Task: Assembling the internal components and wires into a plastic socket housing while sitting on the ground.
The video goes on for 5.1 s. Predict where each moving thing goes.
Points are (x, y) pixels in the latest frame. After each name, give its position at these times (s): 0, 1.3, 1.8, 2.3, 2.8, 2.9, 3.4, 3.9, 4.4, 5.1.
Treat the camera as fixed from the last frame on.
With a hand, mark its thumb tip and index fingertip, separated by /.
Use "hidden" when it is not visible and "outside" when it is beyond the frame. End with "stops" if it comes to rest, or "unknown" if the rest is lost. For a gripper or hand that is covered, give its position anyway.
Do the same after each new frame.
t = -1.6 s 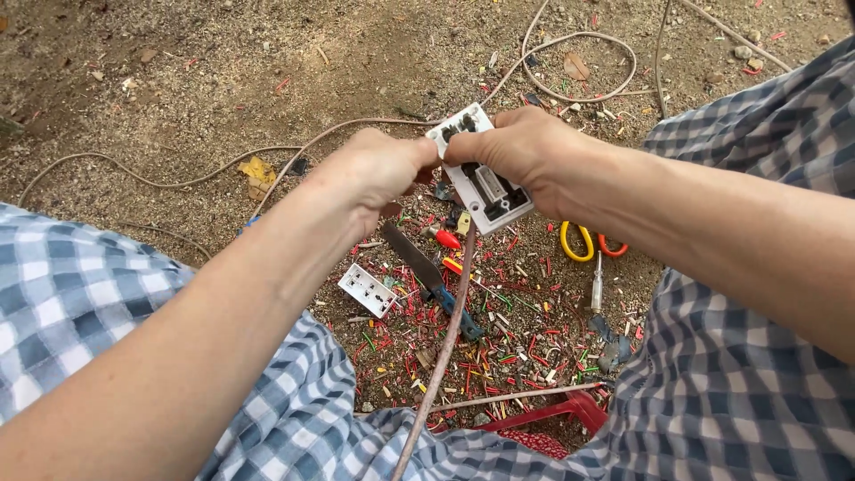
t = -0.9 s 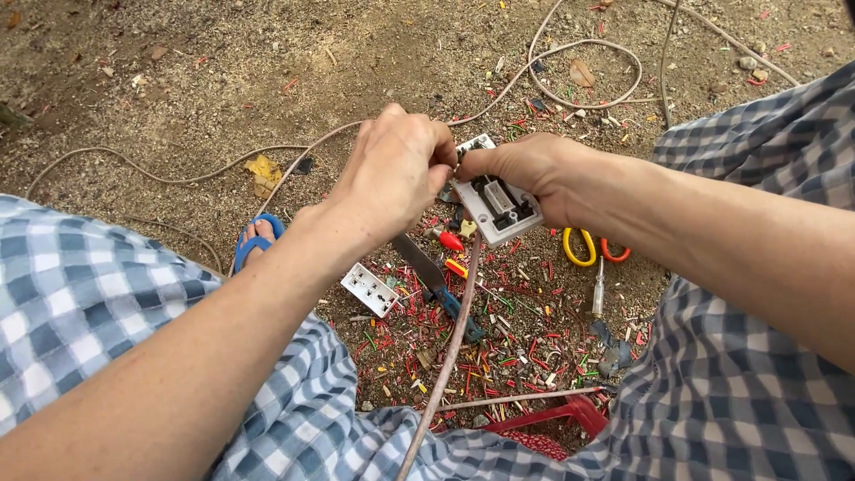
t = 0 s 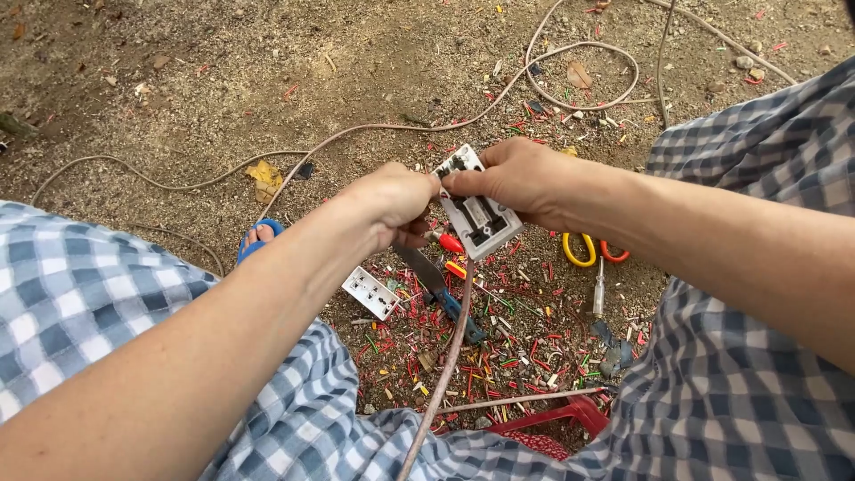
white plastic socket housing: (477, 202) (478, 202) (468, 178) (456, 119) (448, 104) (447, 103) (450, 115) (446, 123) (440, 127) (435, 124)
long pinkish electrical cable: (456, 342) (453, 341) (433, 331) (403, 311) (395, 298) (393, 297) (388, 299) (385, 300) (380, 292) (367, 305)
left hand: (436, 184)/(429, 198) (425, 187)/(434, 190) (416, 157)/(421, 164) (415, 101)/(430, 115) (417, 91)/(440, 103) (421, 88)/(453, 94) (405, 91)/(422, 91) (418, 87)/(418, 90) (425, 97)/(424, 100) (438, 113)/(425, 92)
right hand: (444, 189)/(462, 190) (441, 190)/(453, 187) (458, 159)/(450, 162) (465, 91)/(438, 106) (464, 79)/(439, 90) (464, 78)/(442, 90) (465, 89)/(440, 99) (456, 96)/(442, 112) (453, 104)/(448, 120) (456, 108)/(460, 130)

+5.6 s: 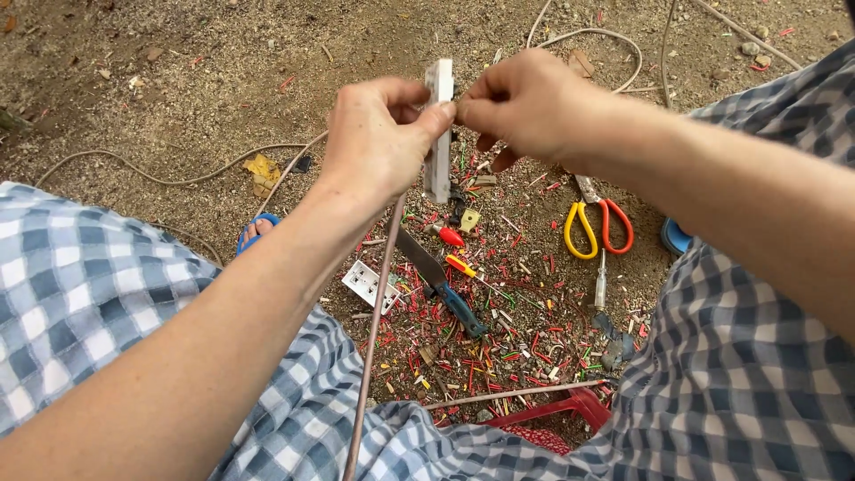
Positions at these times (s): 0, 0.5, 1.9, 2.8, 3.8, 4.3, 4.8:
white plastic socket housing: (440, 131) (447, 188) (436, 156) (447, 183) (436, 171) (437, 175) (453, 180)
long pinkish electrical cable: (381, 294) (372, 315) (359, 317) (372, 316) (360, 327) (361, 330) (379, 322)
left hand: (439, 114)/(425, 95) (436, 138)/(445, 147) (436, 138)/(423, 135) (430, 136)/(438, 153) (438, 161)/(423, 152) (437, 164)/(424, 156) (433, 138)/(438, 153)
right hand: (461, 117)/(469, 130) (467, 125)/(464, 121) (459, 134)/(469, 165) (472, 136)/(464, 127) (463, 156)/(474, 180) (466, 166)/(470, 179) (475, 108)/(467, 95)

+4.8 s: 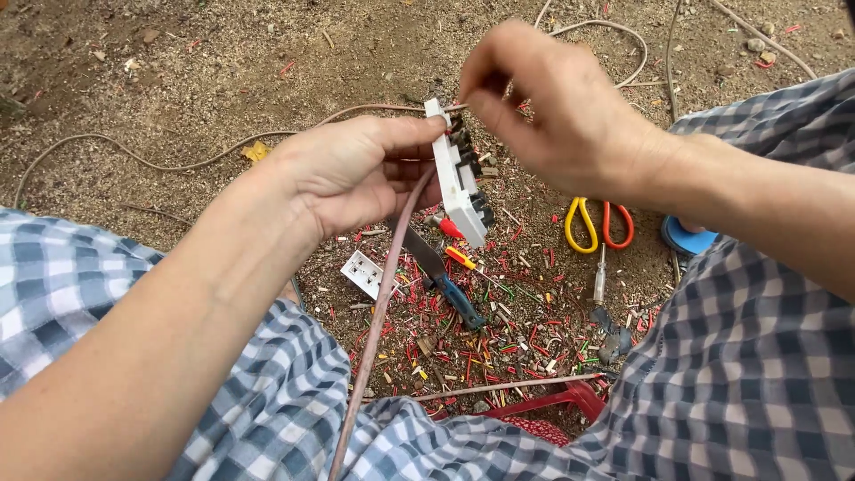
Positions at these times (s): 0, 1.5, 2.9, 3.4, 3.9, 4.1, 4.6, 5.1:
white plastic socket housing: (457, 174) (455, 148) (451, 141) (450, 141) (450, 141) (449, 139) (452, 136) (460, 138)
long pinkish electrical cable: (378, 318) (394, 313) (395, 311) (392, 313) (392, 313) (390, 314) (390, 312) (396, 317)
left hand: (438, 129)/(443, 146) (433, 123)/(442, 140) (430, 113)/(428, 112) (423, 110)/(406, 103) (426, 104)/(401, 99) (426, 105)/(401, 97) (429, 105)/(404, 93) (435, 108)/(410, 85)
right hand: (483, 99)/(475, 84) (473, 131)/(456, 156) (472, 129)/(453, 146) (470, 132)/(455, 144) (471, 130)/(454, 143) (468, 130)/(454, 141) (470, 124)/(458, 139) (474, 101)/(468, 135)

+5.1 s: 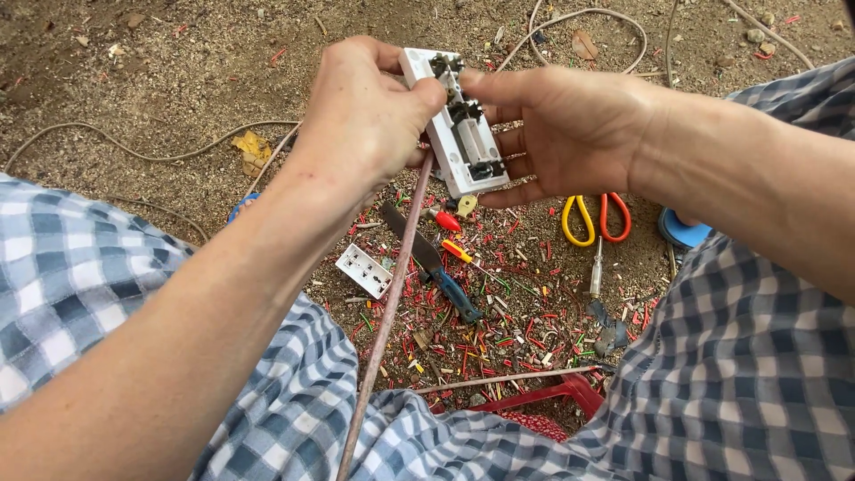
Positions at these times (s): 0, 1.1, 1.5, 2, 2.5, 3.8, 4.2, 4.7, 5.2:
white plastic socket housing: (456, 123) (458, 142) (460, 145) (459, 156) (457, 152) (457, 155) (457, 161) (462, 122) (466, 120)
long pinkish electrical cable: (391, 307) (402, 320) (403, 320) (405, 326) (406, 328) (408, 327) (409, 328) (401, 313) (403, 310)
left hand: (429, 92)/(403, 70) (434, 122)/(418, 92) (439, 129)/(436, 119) (430, 125)/(423, 125) (435, 128)/(422, 119) (436, 133)/(426, 122) (440, 137)/(424, 132) (440, 105)/(438, 86) (443, 107)/(444, 81)
right hand: (469, 83)/(463, 120) (463, 125)/(461, 146) (461, 124)/(459, 148) (458, 131)/(457, 167) (453, 126)/(457, 165) (455, 126)/(459, 164) (459, 137)/(463, 167) (477, 115)/(462, 128) (474, 103)/(470, 130)

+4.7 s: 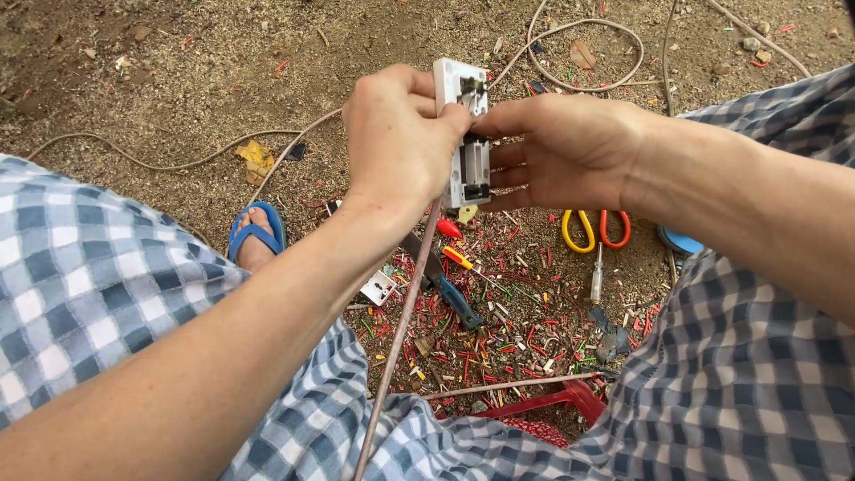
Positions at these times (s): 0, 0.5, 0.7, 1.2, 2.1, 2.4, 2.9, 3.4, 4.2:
white plastic socket housing: (465, 134) (469, 132) (471, 135) (463, 122) (464, 127) (460, 113) (466, 92) (439, 60) (438, 39)
long pinkish electrical cable: (405, 321) (406, 317) (409, 318) (410, 316) (403, 295) (404, 287) (403, 278) (398, 275) (388, 271)
left hand: (444, 117)/(442, 98) (446, 120)/(448, 94) (451, 123)/(452, 100) (444, 102)/(447, 84) (445, 111)/(456, 104) (434, 102)/(439, 36) (435, 91)/(423, 31) (427, 74)/(409, 20) (441, 58)/(408, 4)
right hand: (480, 128)/(465, 140) (476, 115)/(473, 142) (477, 122)/(485, 142) (478, 109)/(467, 121) (481, 107)/(446, 123) (483, 95)/(488, 44) (482, 72)/(477, 73) (471, 79)/(479, 42) (474, 72)/(468, 48)

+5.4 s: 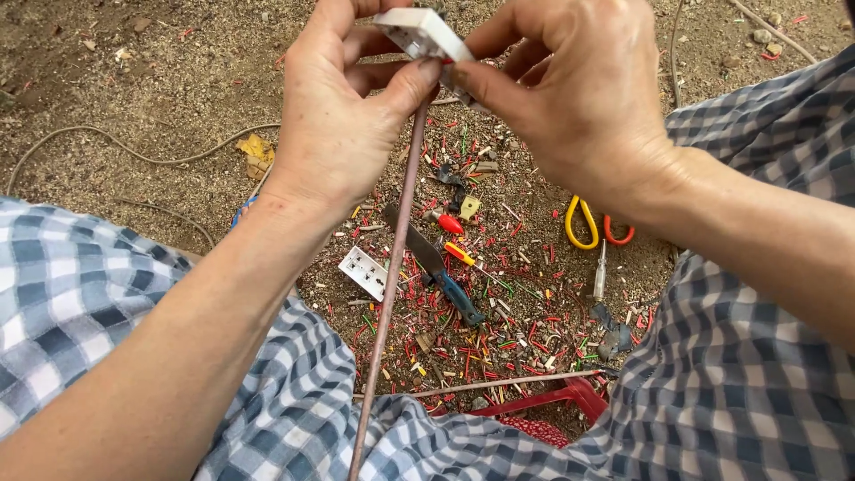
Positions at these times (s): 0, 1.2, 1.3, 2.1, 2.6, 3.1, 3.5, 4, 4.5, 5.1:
white plastic socket housing: (434, 47) (443, 101) (442, 96) (434, 66) (414, 42) (410, 31) (437, 26) (440, 69) (463, 121) (505, 95)
long pinkish electrical cable: (391, 281) (404, 287) (405, 285) (418, 278) (407, 272) (398, 263) (384, 257) (392, 276) (392, 307) (343, 347)
left hand: (433, 78)/(408, 6) (418, 97)/(428, 111) (420, 93)/(435, 111) (418, 71)/(438, 83) (411, 67)/(432, 72) (408, 60)/(434, 62) (398, 43)/(428, 49) (426, 65)/(438, 75) (452, 112)/(463, 126) (479, 104)/(492, 129)
right hand: (463, 73)/(470, 59) (469, 102)/(463, 88) (467, 96)/(467, 82) (464, 70)/(474, 54) (461, 55)/(455, 43) (463, 60)/(450, 36) (461, 57)/(479, 1) (480, 86)/(468, 41) (489, 116)/(488, 103) (534, 92)/(540, 85)

